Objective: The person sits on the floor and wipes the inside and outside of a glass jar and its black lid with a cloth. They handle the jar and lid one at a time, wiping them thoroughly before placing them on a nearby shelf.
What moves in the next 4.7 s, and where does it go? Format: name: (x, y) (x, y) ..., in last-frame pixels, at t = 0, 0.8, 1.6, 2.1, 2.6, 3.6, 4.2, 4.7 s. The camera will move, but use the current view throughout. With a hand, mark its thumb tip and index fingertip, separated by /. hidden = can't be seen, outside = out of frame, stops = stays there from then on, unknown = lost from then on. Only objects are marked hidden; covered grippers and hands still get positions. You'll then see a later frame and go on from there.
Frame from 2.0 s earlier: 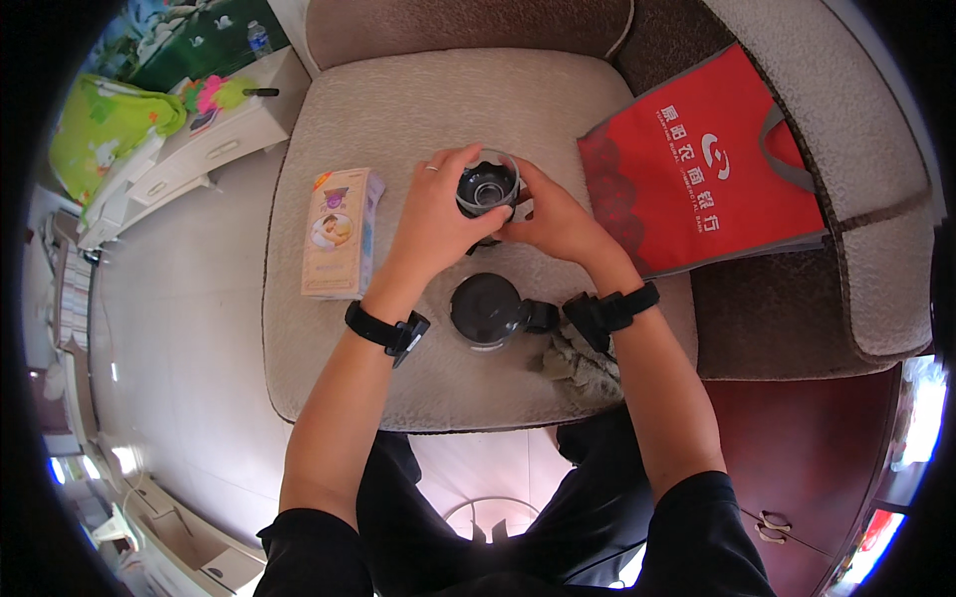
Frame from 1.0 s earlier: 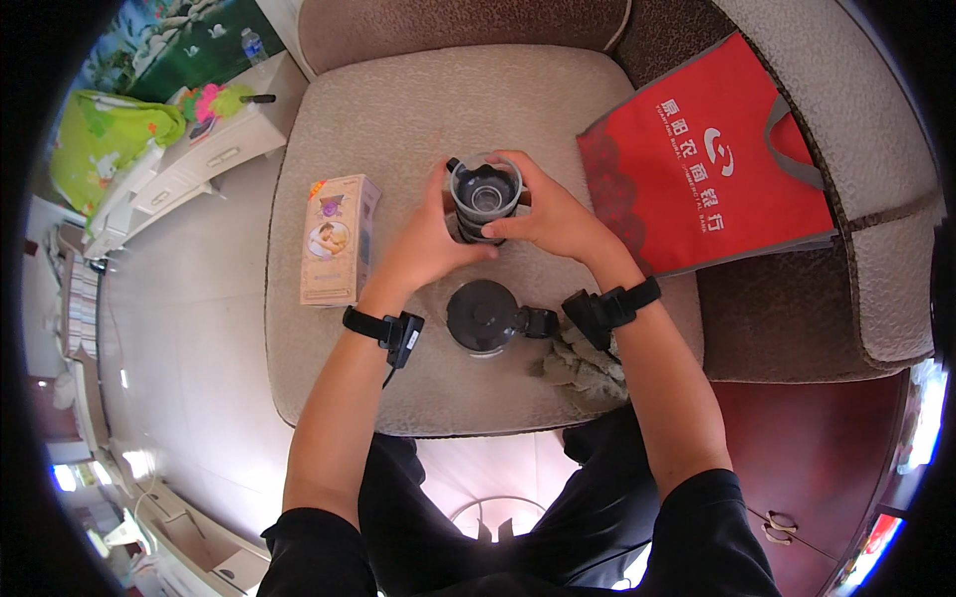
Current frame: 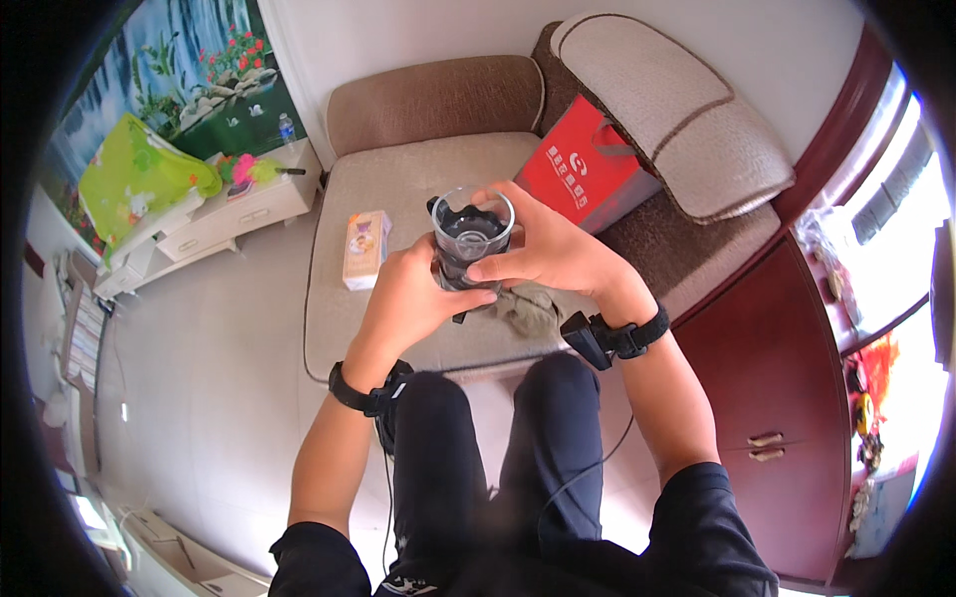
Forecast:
stack of glass cups with black holders: (472, 239) (457, 201) hidden hidden hidden hidden hidden hidden
left hand: (485, 297)/(457, 254) (459, 275)/(445, 228) unknown
right hand: (473, 275)/(476, 211) (450, 236)/(467, 179) unknown

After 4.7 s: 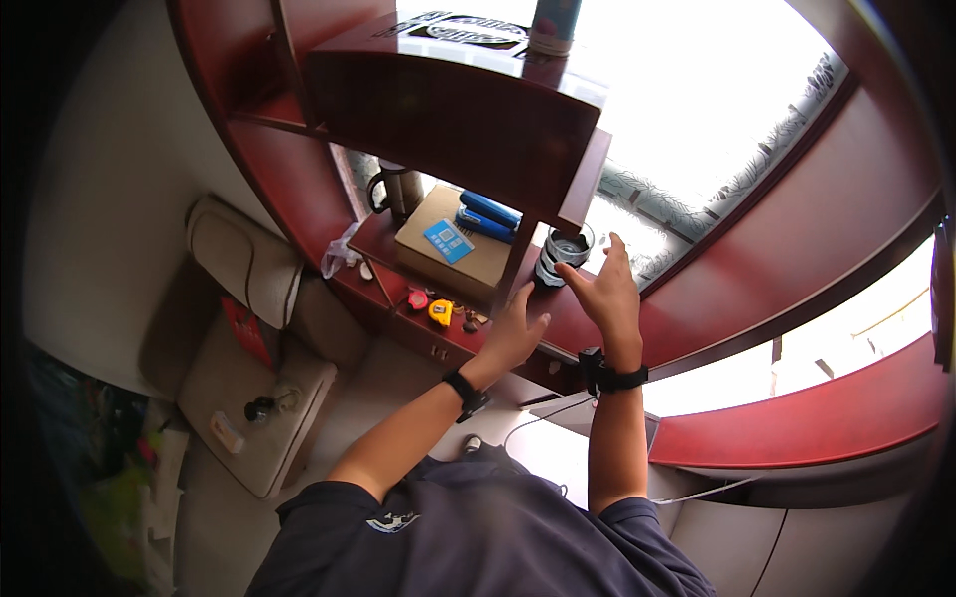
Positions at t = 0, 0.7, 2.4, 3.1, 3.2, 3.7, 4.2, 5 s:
glass teapot with black lid: (263, 406) (263, 406) (263, 406) (280, 412) (276, 412) (283, 383) (453, 389) (590, 401)
small printed carton: (227, 433) (227, 433) (227, 433) (233, 426) (231, 425) (230, 387) (354, 344) (646, 293)
left hand: (545, 315)/(527, 281) (567, 333)/(551, 296) (265, 423)/(267, 425) (255, 433)/(238, 443) (253, 430)/(238, 439) (257, 409)/(238, 403) (375, 404)/(352, 350) (612, 344)/(596, 278)
right hand: (560, 264)/(615, 232) (566, 262)/(595, 223) (285, 409)/(281, 400) (296, 414)/(296, 402) (290, 415)/(292, 404) (300, 394)/(306, 381) (476, 423)/(483, 399) (595, 438)/(602, 422)

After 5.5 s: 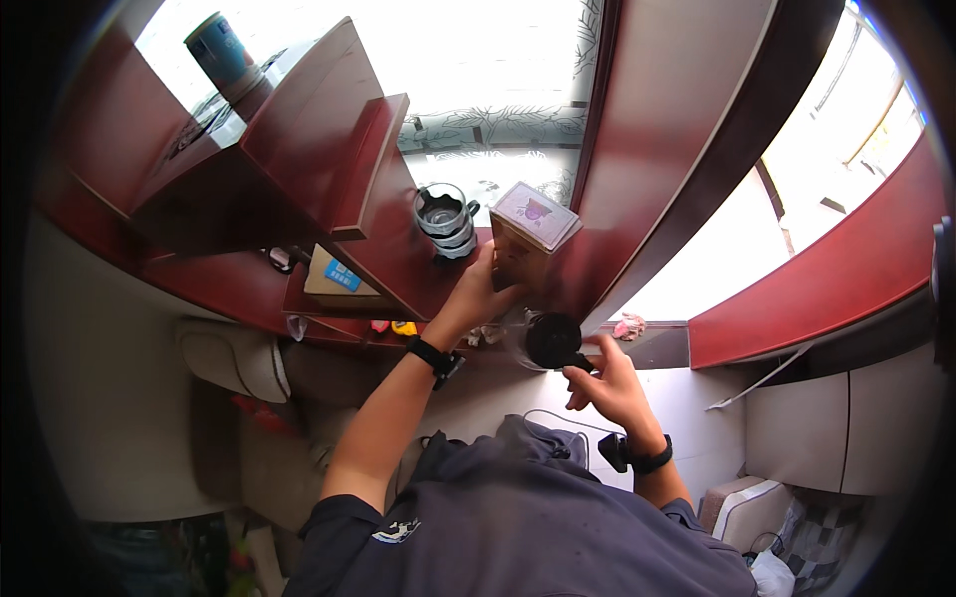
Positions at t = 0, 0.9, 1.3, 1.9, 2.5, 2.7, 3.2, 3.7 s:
glass teapot with black lid: (547, 339) (534, 295) (506, 283) (511, 274) stops
small printed carton: (529, 239) (535, 209) stops
dark red wooden case with ornamental lid: (254, 161) (254, 161) (254, 161) (254, 161) (254, 161) (255, 156) (256, 185) (277, 183)
blue drink can: (224, 57) (224, 57) (224, 57) (224, 57) (224, 57) (224, 57) (247, 56) (289, 46)
left hand: (524, 291)/(503, 250) (499, 244)/(497, 256) (501, 307)/(474, 272) (441, 338)/(435, 318) (196, 256)/(163, 238) (214, 235)/(186, 220) (202, 267)/(177, 241) (157, 248)/(198, 211)
right hand: (567, 373)/(578, 342) (543, 349)/(567, 301) (524, 324)/(546, 274) (512, 321)/(529, 275) (340, 223)/(349, 124) (358, 203)/(366, 123) (369, 209)/(422, 134) (438, 171)/(443, 139)

